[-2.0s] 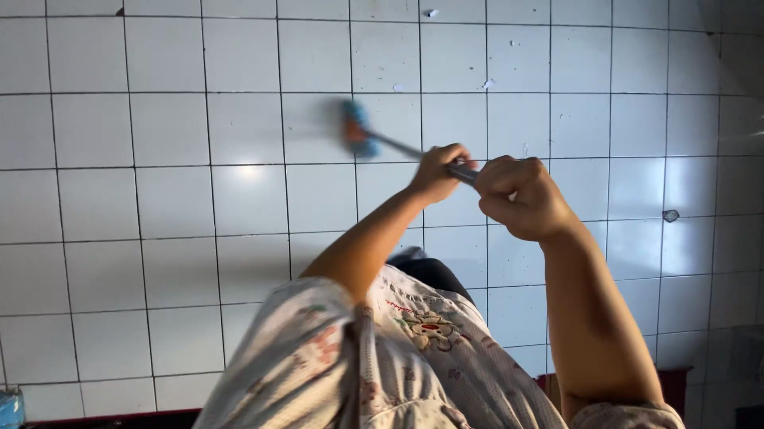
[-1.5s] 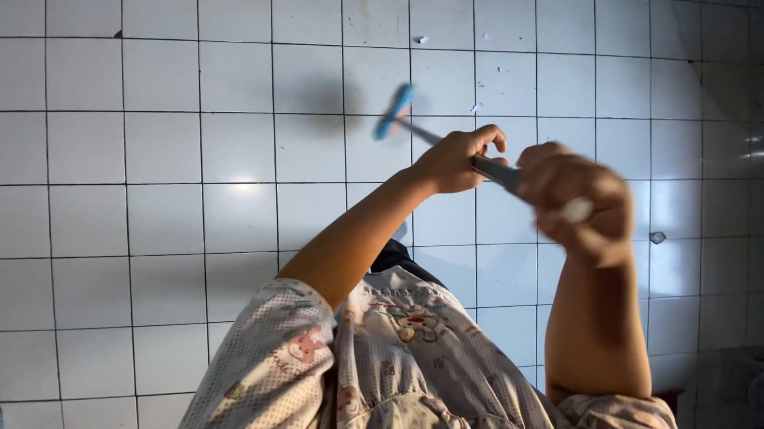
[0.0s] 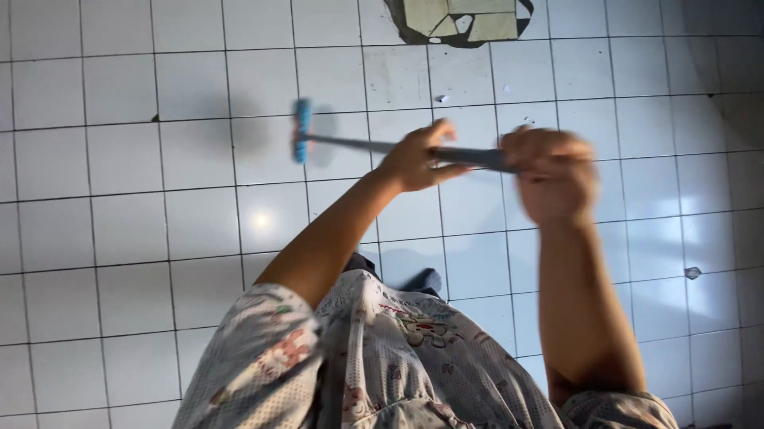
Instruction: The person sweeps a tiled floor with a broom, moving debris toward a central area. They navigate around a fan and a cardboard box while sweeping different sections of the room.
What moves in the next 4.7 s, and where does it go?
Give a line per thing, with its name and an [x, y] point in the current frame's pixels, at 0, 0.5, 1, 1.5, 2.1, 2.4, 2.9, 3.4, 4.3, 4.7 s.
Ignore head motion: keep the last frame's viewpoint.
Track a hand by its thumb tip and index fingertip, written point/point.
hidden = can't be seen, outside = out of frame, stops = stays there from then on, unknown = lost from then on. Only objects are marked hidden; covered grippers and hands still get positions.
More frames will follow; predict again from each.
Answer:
broom with blue and orange head and grey handle: [372, 147] [297, 145] [411, 53] [287, 58] outside outside outside outside outside outside
left hand: [466, 175]/[449, 145] [377, 160]/[362, 162] [439, 113]/[431, 107] [356, 82]/[352, 80] [434, 41]/[431, 37] outside [283, 21]/[265, 19] outside outside outside
right hand: [540, 170]/[541, 178] [380, 160]/[377, 164] [395, 120]/[406, 120] [397, 45]/[394, 42] [404, 9]/[414, 9] outside outside outside outside outside

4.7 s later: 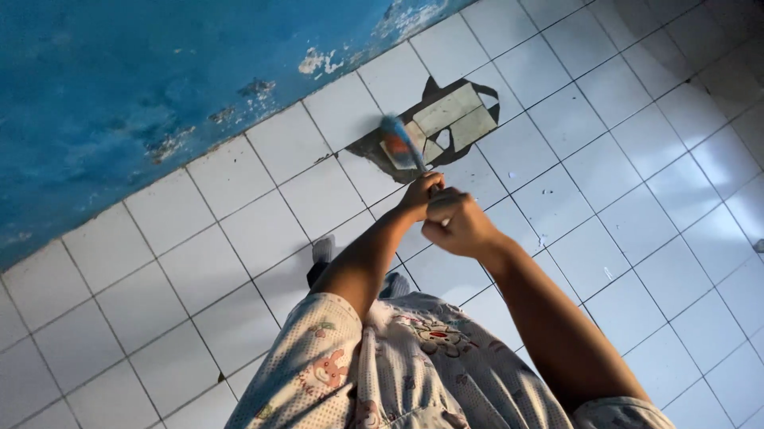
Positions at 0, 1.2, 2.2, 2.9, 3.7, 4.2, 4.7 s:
broom with blue and orange head and grey handle: [415, 158] [336, 46] [351, 167] [506, 203] [389, 364] [469, 243] outside
left hand: [449, 194]/[442, 187] [383, 102]/[367, 105] [411, 216]/[399, 208] [477, 309]/[483, 288] [319, 375]/[331, 373] [400, 281]/[410, 281] outside
right hand: [434, 222]/[448, 224] [333, 104]/[341, 102] [436, 195]/[434, 207] [465, 326]/[457, 356] [333, 361]/[310, 377] [389, 305]/[372, 312] outside

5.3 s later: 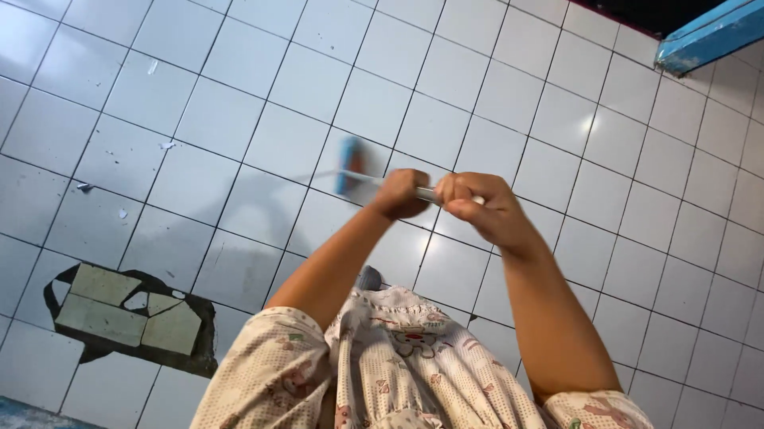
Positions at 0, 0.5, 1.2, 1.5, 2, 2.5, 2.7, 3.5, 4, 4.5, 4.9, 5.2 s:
broom with blue and orange head and grey handle: [374, 180] [351, 124] [450, 28] [320, 24] outside outside outside outside outside outside outside outside
left hand: [429, 193]/[420, 193] [423, 154]/[418, 139] [486, 93]/[484, 87] [385, 70]/[379, 68] outside outside outside outside outside outside outside outside
right hand: [448, 207]/[471, 214] [482, 140]/[497, 155] [473, 41]/[494, 49] [388, 0]/[412, 10] outside outside outside outside outside outside outside outside

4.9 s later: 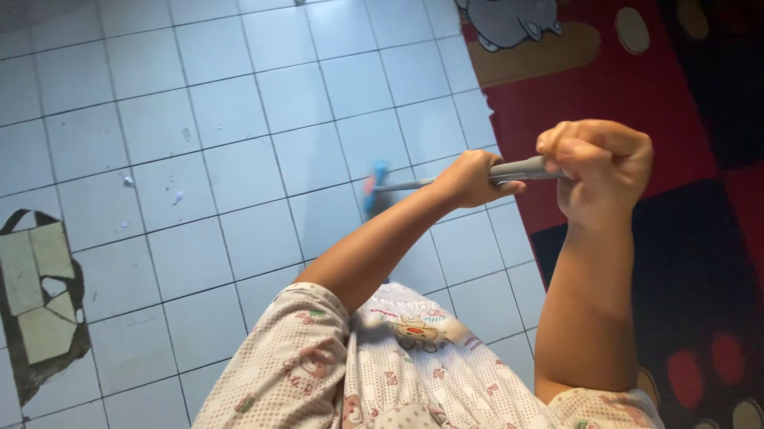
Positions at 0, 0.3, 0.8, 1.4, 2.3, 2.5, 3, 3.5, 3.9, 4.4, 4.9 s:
broom with blue and orange head and grey handle: [424, 184] [436, 178] [322, 125] outside outside outside outside outside outside outside outside
left hand: [522, 195]/[497, 186] [479, 196]/[476, 191] [390, 150]/[376, 152] [502, 4]/[492, 9] outside outside outside outside outside outside outside
right hand: [580, 144]/[587, 182] [485, 184]/[505, 196] [412, 149]/[416, 158] outside outside outside outside outside outside outside outside

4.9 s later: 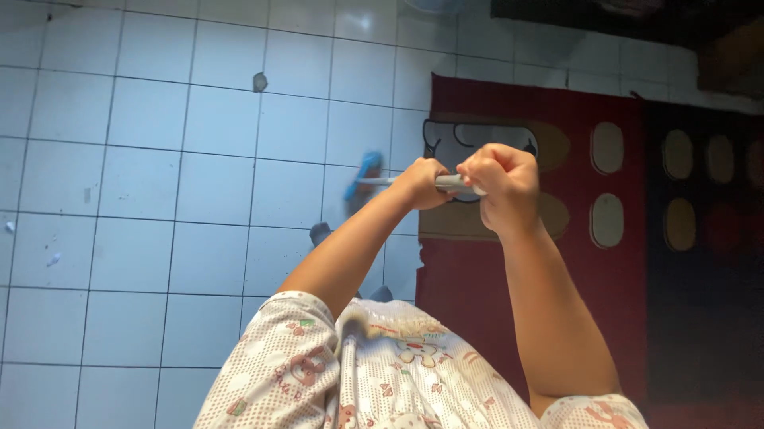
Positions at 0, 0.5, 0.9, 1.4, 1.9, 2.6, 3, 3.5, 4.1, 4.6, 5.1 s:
broom with blue and orange head and grey handle: [387, 181] [253, 114] [258, 20] [304, 9] outside outside outside outside outside outside outside
left hand: [450, 192]/[445, 188] [329, 144]/[315, 146] [354, 43]/[338, 45] [369, 30]/[365, 35] outside/[375, 5] outside outside outside outside outside outside
right hand: [474, 165]/[478, 182] [328, 135]/[330, 147] outside outside outside outside outside outside outside outside outside

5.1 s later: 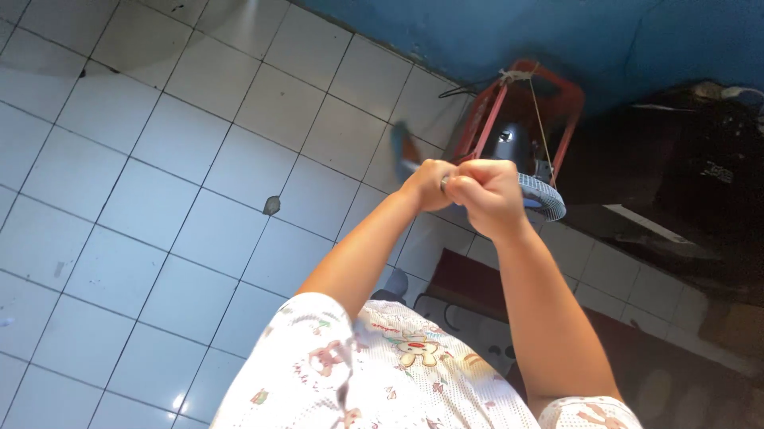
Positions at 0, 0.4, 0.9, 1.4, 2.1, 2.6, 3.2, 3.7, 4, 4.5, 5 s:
broom with blue and orange head and grey handle: [412, 164] [298, 179] [329, 146] [353, 115] [381, 79] outside [288, 47] outside outside outside outside
left hand: [459, 193]/[464, 186] [368, 197]/[358, 197] [403, 140]/[388, 141] [488, 88]/[492, 80] [424, 81]/[414, 92] [540, 24]/[513, 29] [357, 74]/[348, 79] outside outside/[324, 3] outside outside
right hand: [452, 183]/[458, 199] [390, 200]/[399, 213] [423, 132]/[422, 144] [479, 43]/[492, 60] [480, 53]/[479, 62] outside [392, 31]/[404, 31] outside outside outside outside

